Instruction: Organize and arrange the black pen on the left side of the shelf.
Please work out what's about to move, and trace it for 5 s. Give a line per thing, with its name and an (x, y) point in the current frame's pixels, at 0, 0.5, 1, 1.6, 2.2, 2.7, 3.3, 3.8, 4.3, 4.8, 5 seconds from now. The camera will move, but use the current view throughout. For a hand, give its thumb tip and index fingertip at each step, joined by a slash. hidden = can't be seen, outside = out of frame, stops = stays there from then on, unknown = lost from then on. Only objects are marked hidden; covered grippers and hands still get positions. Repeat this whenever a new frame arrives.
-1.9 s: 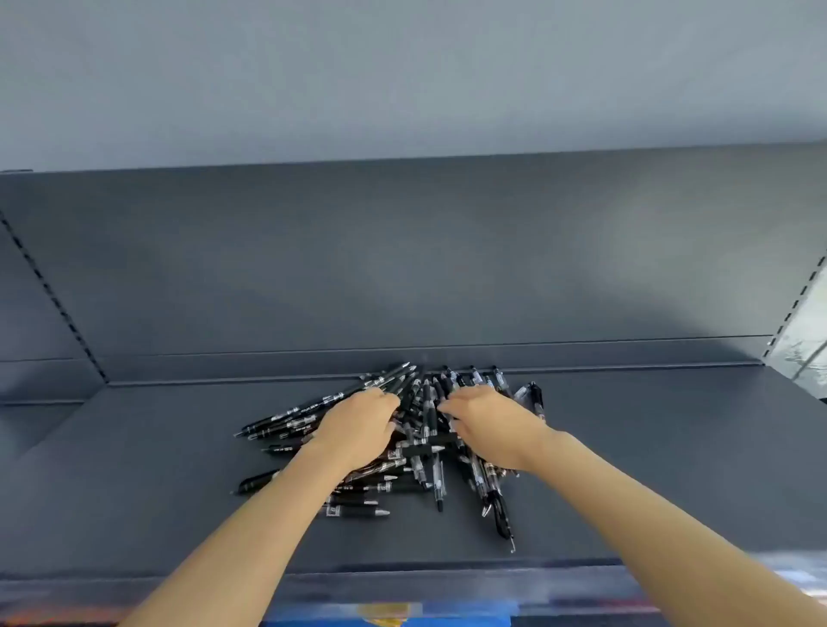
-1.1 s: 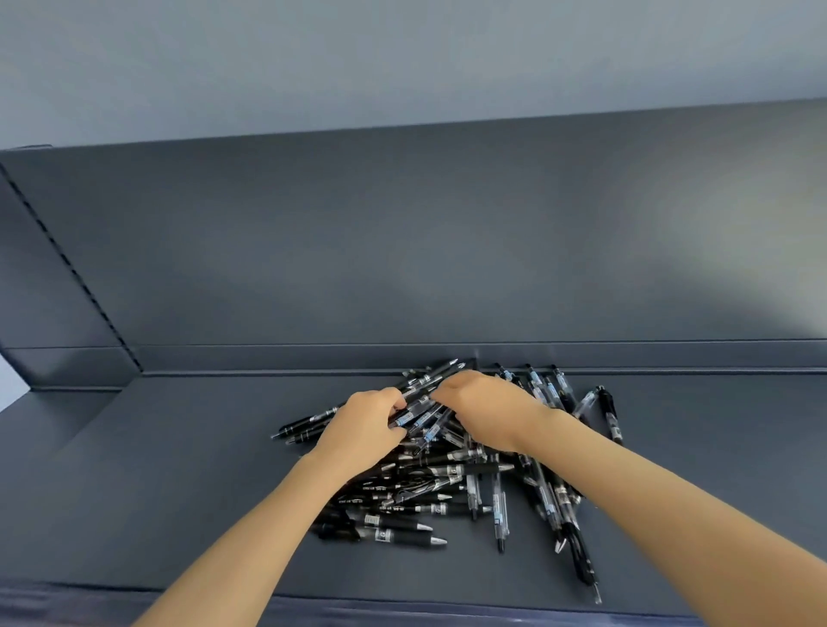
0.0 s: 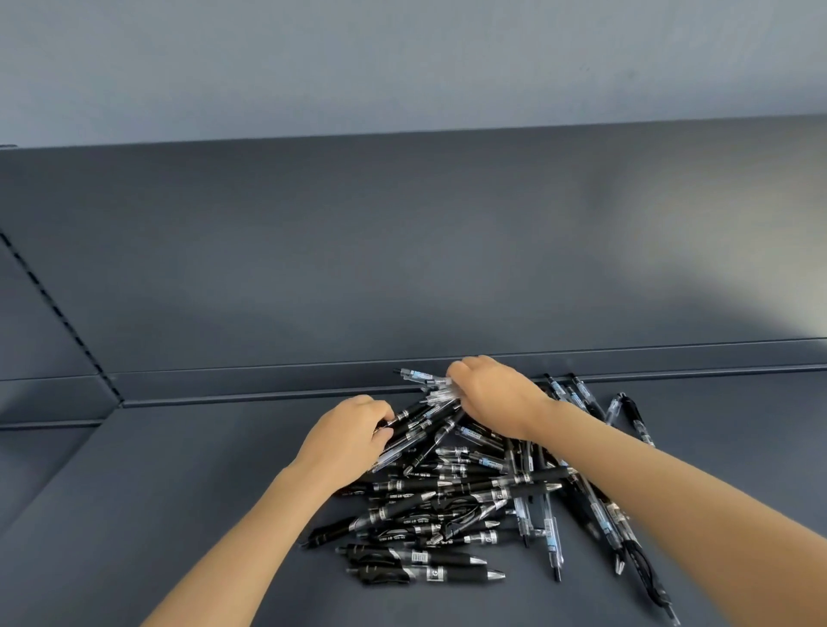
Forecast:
bunch of clear-barrel pens: (433, 384) (430, 396) (451, 371) (567, 364) (726, 407) (687, 393) (714, 414) stops
clear pen with black grip: hidden hidden (405, 437) (536, 397) (722, 442) (638, 456) (620, 443) hidden hidden hidden hidden
clear pen with black grip: hidden hidden hidden hidden hidden hidden (623, 445) (652, 444) (656, 414) stops
few black click pens: hidden hidden hidden hidden hidden hidden hidden hidden (614, 415) (613, 434) (627, 434)
black click pen: hidden hidden hidden hidden hidden hidden hidden hidden (572, 382) (564, 413) (551, 407)
left hand: (390, 417)/(395, 408) (379, 442)/(378, 443) (365, 436)/(371, 418) (512, 335)/(509, 326) (702, 377)/(692, 379) (638, 394)/(633, 396) (623, 412)/(601, 416) (635, 474)/(607, 468) (576, 386)/(575, 406) (562, 427)/(558, 426) (549, 419)/(552, 425)
right hand: (467, 386)/(456, 385) (470, 394)/(461, 400) (464, 387)/(479, 392) (566, 384)/(576, 391) (741, 418)/(777, 419) (728, 435)/(703, 384) (642, 425)/(647, 421) (669, 437)/(684, 431) (627, 430)/(626, 432) (631, 444)/(654, 445) (654, 449)/(663, 450)

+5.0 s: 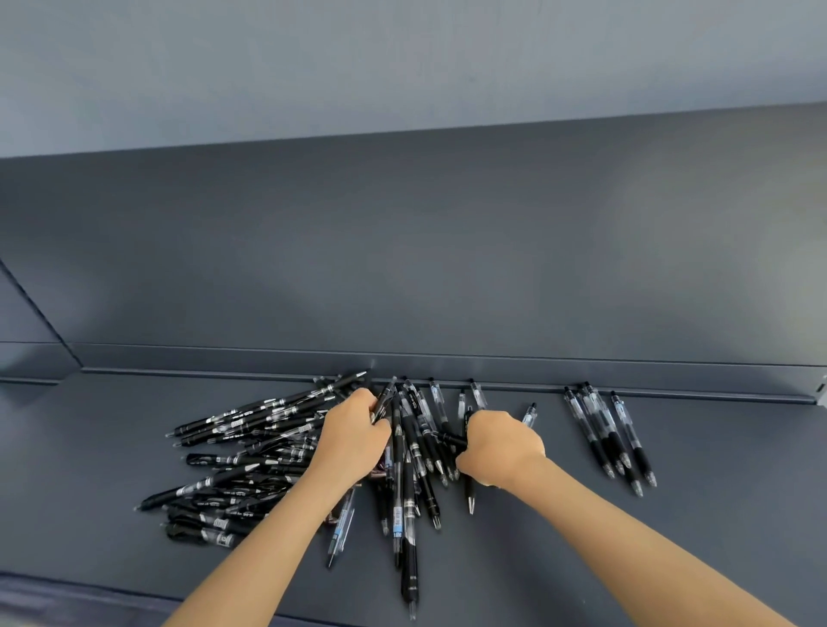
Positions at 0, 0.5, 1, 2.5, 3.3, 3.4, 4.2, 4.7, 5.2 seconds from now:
few black click pens: (459, 440) (425, 381) (151, 363) outside outside outside outside stops
black click pen: (381, 405) (340, 385) (207, 389) (118, 407) (110, 383) (92, 381) (88, 409) stops
pair of black click pens: hidden hidden hidden hidden hidden (232, 433) (243, 424) (245, 419) (221, 385)
small bunch of black click pens: hidden hidden hidden hidden hidden hidden hidden (254, 356) (265, 386)
left hand: (379, 415)/(376, 421) (328, 399)/(336, 392) (193, 404)/(200, 405) (133, 402)/(143, 380) (142, 421)/(165, 389) (131, 420)/(165, 383) (206, 433)/(221, 409) (211, 427)/(218, 412) (194, 378)/(206, 371)
right hand: (487, 459)/(484, 460) (458, 414)/(468, 421) (305, 389)/(300, 394) (190, 402)/(179, 400) (249, 396)/(236, 395) (257, 394)/(248, 393) (277, 418)/(277, 410) (276, 361)/(279, 358) (305, 393)/(295, 389)

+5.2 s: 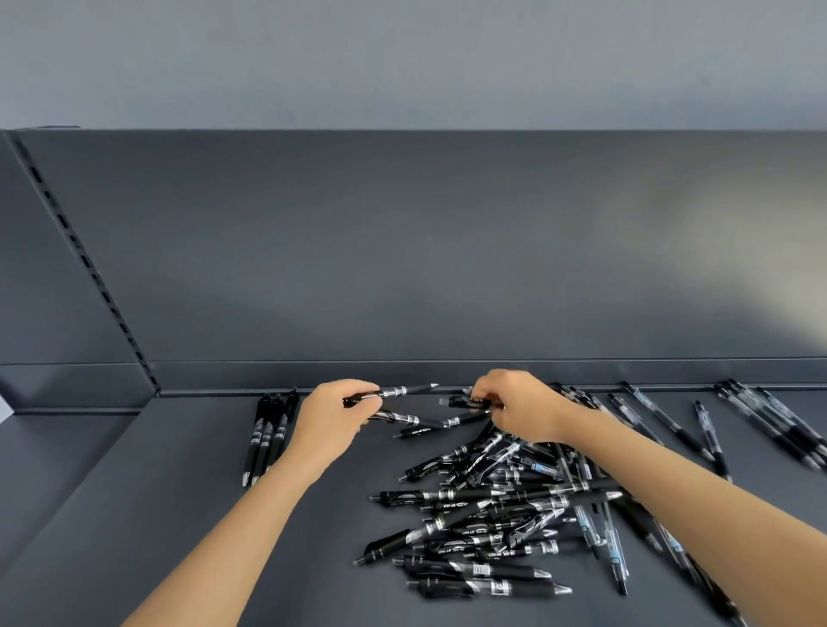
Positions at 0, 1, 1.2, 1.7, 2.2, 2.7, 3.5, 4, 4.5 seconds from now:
pair of black click pens: (392, 403) (368, 392) (309, 420) (282, 452) (286, 456) (257, 404) hidden hidden hidden
small bunch of black click pens: (473, 402) (452, 386) (412, 399) (325, 441) (310, 442) (282, 402) (286, 433) stops
black click pens with silver tips: hidden hidden hidden hidden hidden hidden (429, 487) (403, 484) (404, 472)
handful of black click pens: hidden hidden hidden hidden hidden hidden (487, 446) (453, 396) (437, 417)
left hand: (374, 398)/(381, 388) (341, 368)/(334, 369) (288, 384)/(281, 384) (267, 412)/(268, 401) (313, 433)/(312, 395) (298, 444)/(298, 405) (424, 494)/(438, 467) (355, 495)/(375, 462) (407, 431)/(382, 449)
right hand: (502, 407)/(479, 403) (450, 391)/(454, 402) (399, 391)/(395, 395) (333, 441)/(328, 426) (359, 434)/(351, 421) (402, 415)/(390, 404) (501, 449)/(476, 433) (466, 408)/(467, 400) (453, 428)/(442, 403)

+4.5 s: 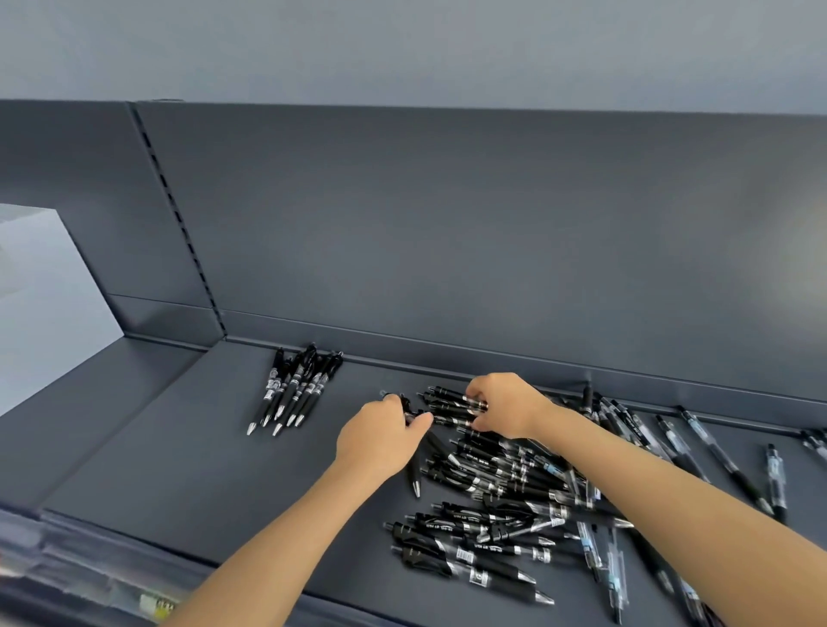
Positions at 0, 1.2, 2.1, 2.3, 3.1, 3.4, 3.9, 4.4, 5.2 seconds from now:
black click pens with silver tips: (411, 446) (345, 367) (266, 393) (265, 390) (240, 387) (240, 387) hidden hidden hidden
handful of black click pens: (463, 403) (415, 379) (331, 389) (327, 390) (317, 388) stops
left hand: (423, 409)/(397, 422) (343, 385)/(334, 376) (280, 379)/(275, 349) (288, 384)/(285, 357) (398, 421)/(402, 380) (475, 480)/(479, 446) (546, 553)/(527, 461) (520, 550)/(518, 466) (473, 525)/(484, 454)
right hand: (473, 417)/(468, 390) (417, 385)/(402, 376) (315, 443)/(335, 373) (318, 441)/(338, 408) (444, 435)/(442, 397) (510, 478)/(498, 443) (578, 500)/(575, 490) (591, 523)/(580, 481) (517, 463)/(525, 471)

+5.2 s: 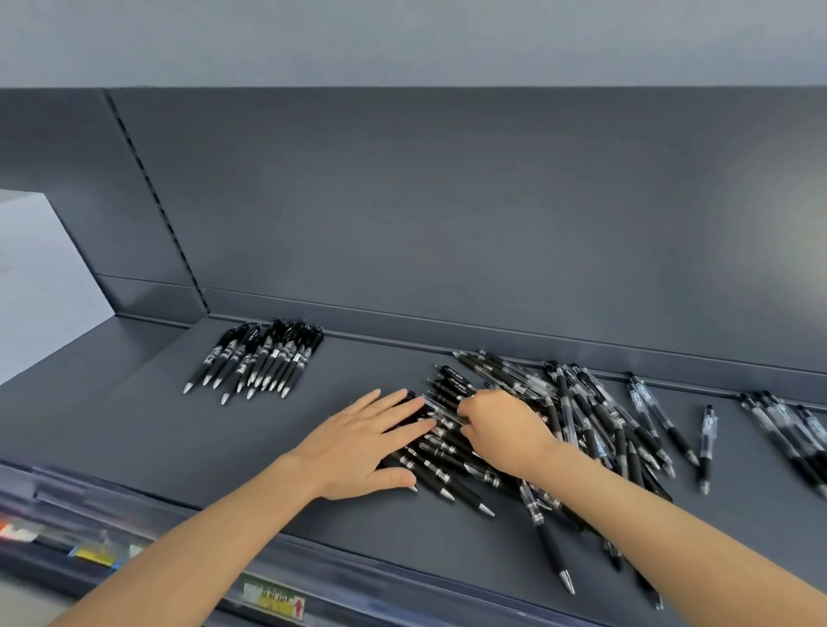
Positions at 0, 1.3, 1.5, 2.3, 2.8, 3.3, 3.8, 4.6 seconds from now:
clear pen with blue label: (446, 416) (704, 392) (802, 414) outside hidden hidden hidden hidden
few black retractable pens: hidden hidden hidden (416, 435) (414, 464) (394, 450) (367, 456) (348, 382)
bunch of black retractable pens: hidden hidden hidden hidden (453, 423) (428, 410) (421, 409) (399, 399)
left hand: (418, 473)/(435, 412) (613, 412)/(599, 368) (654, 417)/(643, 384) (583, 407)/(574, 380) (413, 413)/(396, 389) (416, 459)/(379, 388) (378, 444)/(366, 374) (344, 396)/(339, 418)
right hand: (466, 420)/(473, 428) (706, 421)/(703, 429) (818, 449)/(820, 461) (621, 421)/(612, 399) (487, 418)/(476, 391) (455, 428)/(465, 429) (456, 429)/(456, 428) (424, 421)/(426, 424)

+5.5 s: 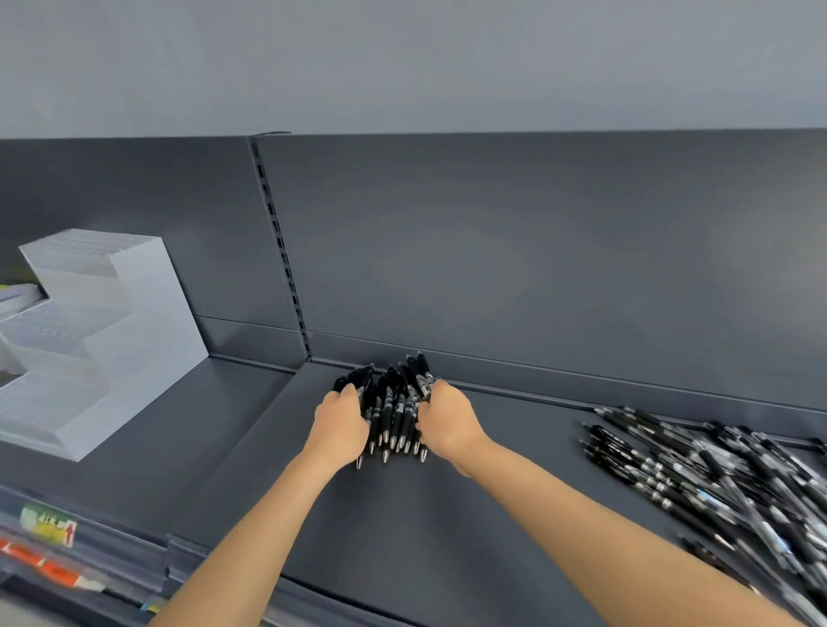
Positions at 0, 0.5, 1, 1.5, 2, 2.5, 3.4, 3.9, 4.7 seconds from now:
few black retractable pens: (351, 388) (350, 400) (347, 397) (348, 411) stops
bunch of black retractable pens: (421, 394) (412, 400) (418, 408) stops
black rubber-grip pens: (614, 582) (614, 582) (614, 582) (614, 582) (648, 606) (618, 551) (614, 549) (610, 546) (587, 582)
left hand: (351, 414)/(355, 410) (365, 400)/(367, 381) (396, 427)/(382, 379) (557, 505)/(556, 459) (670, 573)/(678, 548) (558, 522)/(591, 533) (602, 529)/(611, 497) (610, 532)/(590, 495) (595, 537)/(585, 510)
right hand: (429, 405)/(428, 409) (388, 436)/(407, 405) (416, 449)/(426, 378) (600, 493)/(585, 447) outside/(743, 581) outside/(773, 611) (771, 558)/(793, 569) (723, 532)/(688, 530) (764, 594)/(782, 595)

